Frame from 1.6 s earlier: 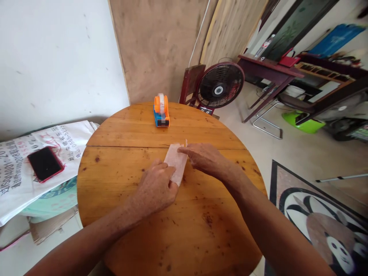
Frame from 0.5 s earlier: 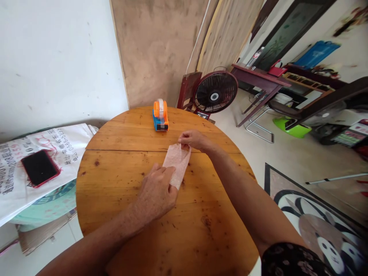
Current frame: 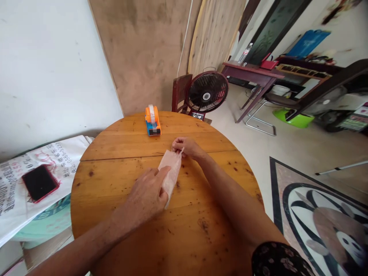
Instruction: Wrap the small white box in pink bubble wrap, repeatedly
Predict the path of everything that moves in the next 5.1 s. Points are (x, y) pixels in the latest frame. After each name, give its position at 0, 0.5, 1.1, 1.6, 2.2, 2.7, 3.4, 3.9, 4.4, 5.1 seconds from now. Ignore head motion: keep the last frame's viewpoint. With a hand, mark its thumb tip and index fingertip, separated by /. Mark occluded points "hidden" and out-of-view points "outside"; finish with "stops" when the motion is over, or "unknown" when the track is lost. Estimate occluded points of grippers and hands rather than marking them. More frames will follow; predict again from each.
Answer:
pink bubble wrap sheet: (170, 172) (169, 171) (168, 171) (167, 172) (164, 175) (161, 193) (161, 193) (164, 182) (165, 180) (162, 182)
left hand: (158, 190)/(169, 169) (161, 189)/(168, 183) (161, 188)/(168, 183) (160, 189)/(170, 176) (158, 187)/(164, 180) (159, 186)/(161, 174) (152, 194)/(160, 180) (164, 184)/(165, 169) (167, 185)/(161, 155) (163, 181)/(158, 159)
right hand: (174, 145)/(175, 147) (173, 144)/(175, 146) (169, 159)/(169, 151) (168, 160)/(167, 149) (163, 169)/(163, 157) (166, 192)/(159, 192) (168, 194)/(159, 191) (166, 175)/(165, 172) (168, 166)/(165, 169) (167, 168)/(166, 172)

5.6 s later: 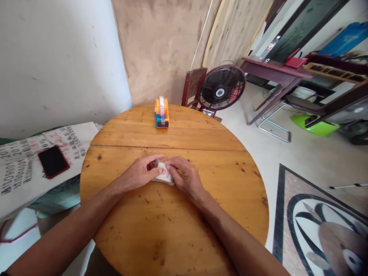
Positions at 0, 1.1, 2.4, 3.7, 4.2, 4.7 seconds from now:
left hand: (163, 169)/(166, 158) (160, 166)/(164, 158) (147, 160)/(151, 151) (161, 173)/(162, 152) (166, 178)/(165, 149) (164, 170)/(165, 146)
right hand: (168, 166)/(163, 167) (168, 179)/(165, 176) (181, 165)/(179, 155) (170, 172)/(167, 167) (173, 154)/(173, 158) (178, 128)/(178, 135)

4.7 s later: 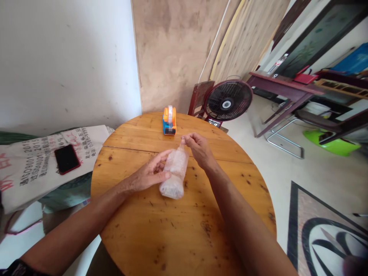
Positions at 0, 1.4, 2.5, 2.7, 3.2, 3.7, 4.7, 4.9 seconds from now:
pink bubble wrap sheet: (175, 173) (176, 170) (177, 168) (177, 169) (175, 173) (167, 176) (170, 176) (172, 184)
small white box with red logo: hidden (174, 183) (174, 183) (174, 183) (174, 183) (177, 181) (223, 182) (223, 182)
left hand: (171, 174)/(172, 152) (164, 160)/(160, 151) (158, 169)/(164, 155) (157, 186)/(172, 173) (171, 187)/(173, 153) (172, 198)/(176, 159) (175, 207)/(177, 176) (175, 212)/(176, 176)
right hand: (186, 136)/(185, 142) (191, 149)/(190, 156) (197, 156)/(197, 152) (196, 157)/(197, 151) (197, 159)/(201, 150) (180, 180)/(179, 179) (172, 214)/(170, 216) (178, 187)/(175, 184)

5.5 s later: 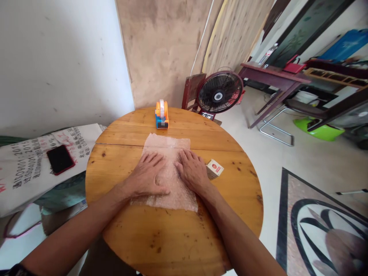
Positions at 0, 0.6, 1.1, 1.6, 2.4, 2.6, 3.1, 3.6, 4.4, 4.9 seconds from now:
pink bubble wrap sheet: (168, 173) (167, 172) (167, 171) (168, 173) (165, 178) (164, 178) (164, 179) (164, 173) (166, 169) (168, 158)
small white box with red logo: (214, 169) (214, 169) (214, 169) (212, 169) (167, 165) stops
left hand: (169, 193)/(169, 162) (167, 194)/(166, 159) (166, 194)/(166, 159) (166, 193)/(166, 158) (167, 194)/(163, 152) (157, 180)/(164, 151) (148, 175)/(161, 148) (150, 174)/(160, 146) (155, 190)/(157, 194) (162, 161)/(159, 163)
right hand: (177, 162)/(179, 153) (177, 161)/(180, 152) (179, 163)/(181, 156) (208, 173)/(208, 158) (171, 171)/(159, 152) (166, 176)/(161, 155) (169, 175)/(164, 160) (180, 147)/(177, 136) (182, 143)/(175, 139) (178, 156)/(171, 145)

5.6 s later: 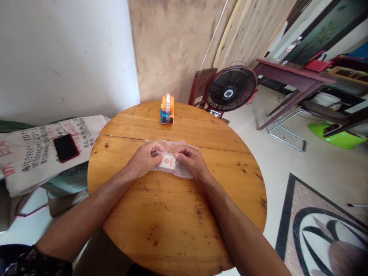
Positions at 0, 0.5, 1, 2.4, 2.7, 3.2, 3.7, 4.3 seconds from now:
pink bubble wrap sheet: (170, 159) (169, 158) (164, 156) (166, 151) (169, 150) (172, 150) (176, 150) (179, 154)
left hand: (163, 159)/(163, 153) (164, 157)/(163, 152) (154, 156)/(152, 155) (160, 159)/(158, 158) (162, 157)/(161, 157) (164, 159)/(166, 160) unknown
right hand: (173, 153)/(176, 157) (173, 158)/(167, 160) (165, 166)/(165, 157) (164, 165)/(161, 153) (164, 165)/(160, 152) (164, 166)/(164, 149) (169, 173)/(169, 145) (187, 163)/(189, 159)

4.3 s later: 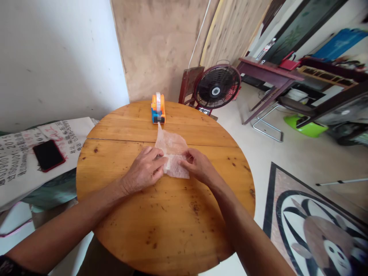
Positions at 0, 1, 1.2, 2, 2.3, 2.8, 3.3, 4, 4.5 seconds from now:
pink bubble wrap sheet: (173, 153) (167, 147) stops
left hand: (160, 165)/(167, 163) (160, 164)/(168, 162) (160, 164)/(167, 151) (161, 162)/(160, 162) stops
right hand: (180, 161)/(182, 157) (168, 153)/(173, 140) (169, 155)/(172, 136) (178, 146)/(175, 127) (174, 132)/(170, 119) (176, 131)/(173, 133) (169, 135)/(167, 130) (168, 126)/(170, 127) (173, 124)/(171, 125)

